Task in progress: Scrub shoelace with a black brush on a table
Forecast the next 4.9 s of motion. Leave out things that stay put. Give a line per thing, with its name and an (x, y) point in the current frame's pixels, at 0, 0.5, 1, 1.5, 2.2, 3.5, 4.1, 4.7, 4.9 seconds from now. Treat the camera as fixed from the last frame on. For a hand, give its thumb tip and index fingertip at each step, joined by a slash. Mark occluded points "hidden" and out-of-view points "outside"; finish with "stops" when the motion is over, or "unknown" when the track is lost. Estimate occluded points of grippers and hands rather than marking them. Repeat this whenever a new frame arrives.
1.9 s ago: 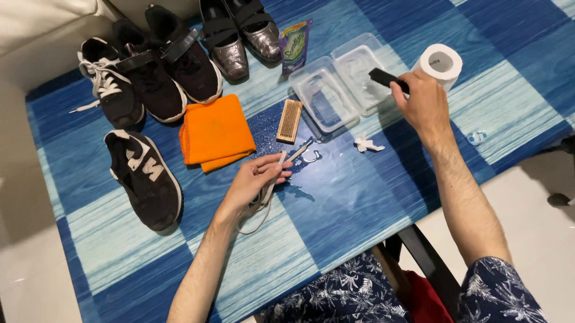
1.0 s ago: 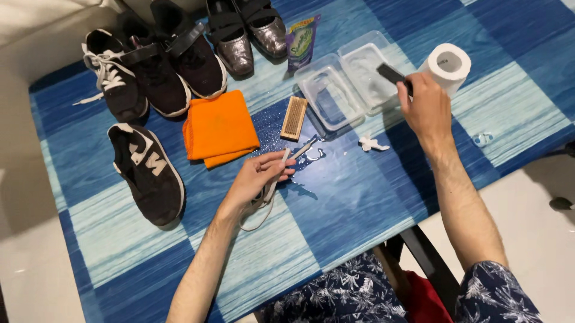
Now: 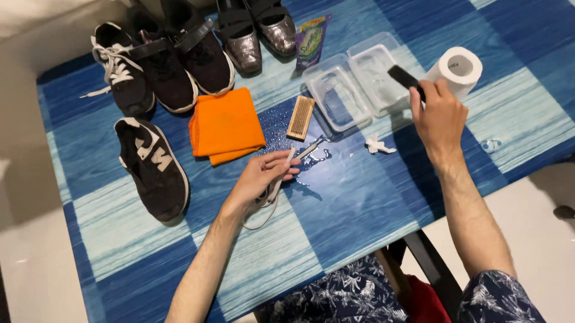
black scrub brush: (407, 81) (415, 72) (408, 77) (412, 80) (400, 89) (278, 158) (277, 164) (278, 167) (280, 160)
loose white shoelace: (273, 188) (274, 190) (274, 189) (273, 191) (266, 186) (255, 190) (256, 195) stops
left hand: (290, 166)/(294, 152) (291, 167)/(295, 153) (291, 167)/(295, 153) (289, 166)/(295, 154) (274, 158)/(276, 140) (246, 175)/(241, 157) (254, 183)/(251, 166) stops
right hand: (411, 89)/(420, 85) (418, 85)/(428, 79) (411, 88)/(419, 83) (418, 93)/(423, 90) (408, 99)/(412, 96) (289, 163)/(286, 152) (289, 165)/(287, 155) (290, 169)/(287, 159) (293, 163)/(291, 153)

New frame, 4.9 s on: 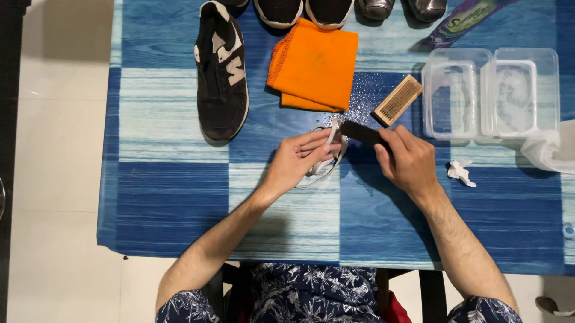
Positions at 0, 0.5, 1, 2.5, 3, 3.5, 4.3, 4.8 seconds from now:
black scrub brush: (364, 134) (355, 138) (357, 140) (358, 143) (363, 133) (362, 130) (365, 132) (377, 126)
right hand: (377, 145)/(378, 132) (369, 147)/(371, 135) (371, 150)/(372, 136) (372, 152)/(373, 140) (375, 145)/(379, 132) (375, 143)/(379, 131) (378, 144)/(381, 132) (387, 138)/(389, 127)

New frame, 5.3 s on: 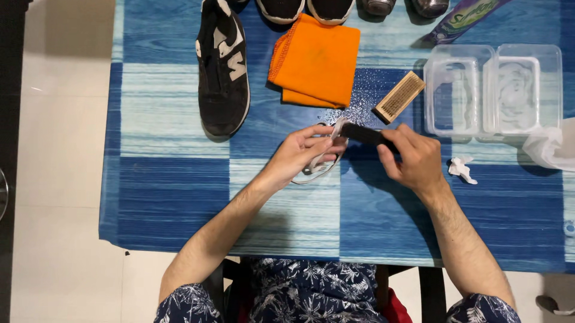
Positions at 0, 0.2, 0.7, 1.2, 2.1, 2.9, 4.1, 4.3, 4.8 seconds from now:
black scrub brush: (366, 135) (360, 137) (364, 134) (360, 129) (360, 131) (365, 123) (363, 124) (357, 140) (363, 130)
left hand: (330, 142)/(336, 130) (333, 146)/(338, 128) (332, 143)/(335, 120) (334, 145)/(336, 121) (336, 149)/(337, 119) (337, 151)/(339, 120) (336, 150)/(339, 121) (335, 148)/(336, 117) (334, 146)/(336, 115)
right hand: (380, 145)/(381, 134) (375, 146)/(376, 135) (378, 146)/(380, 133) (373, 140)/(376, 129) (373, 143)/(377, 131) (377, 136)/(382, 124) (375, 137)/(378, 125) (370, 149)/(370, 139) (374, 141)/(379, 129)

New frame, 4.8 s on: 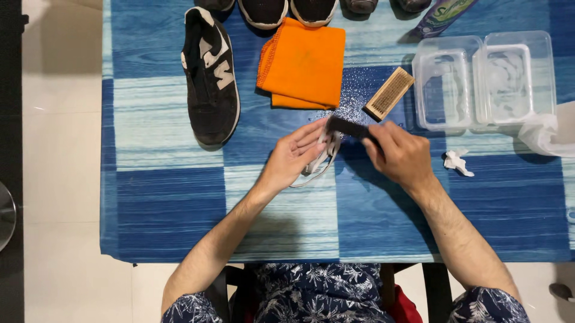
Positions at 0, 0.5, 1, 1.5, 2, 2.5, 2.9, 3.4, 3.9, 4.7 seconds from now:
left hand: (324, 148)/(324, 116) (326, 149)/(326, 118) (327, 150)/(328, 121) (320, 142)/(323, 135) (326, 149)/(329, 128) stops

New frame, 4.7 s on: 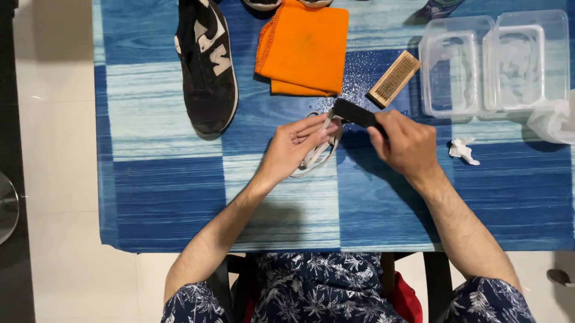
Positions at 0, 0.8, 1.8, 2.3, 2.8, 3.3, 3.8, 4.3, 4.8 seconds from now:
black scrub brush: (359, 115) (354, 122) (361, 110) (367, 109) (350, 128) (356, 115) (350, 127) (359, 112) (353, 125)
right hand: (369, 128)/(374, 117) (365, 133)/(369, 121) (373, 125)/(378, 112) (377, 123)/(382, 114) (365, 137)/(368, 128) (368, 128)/(372, 118) (364, 136)/(369, 127) (370, 126)/(375, 117) (365, 134)/(368, 125)

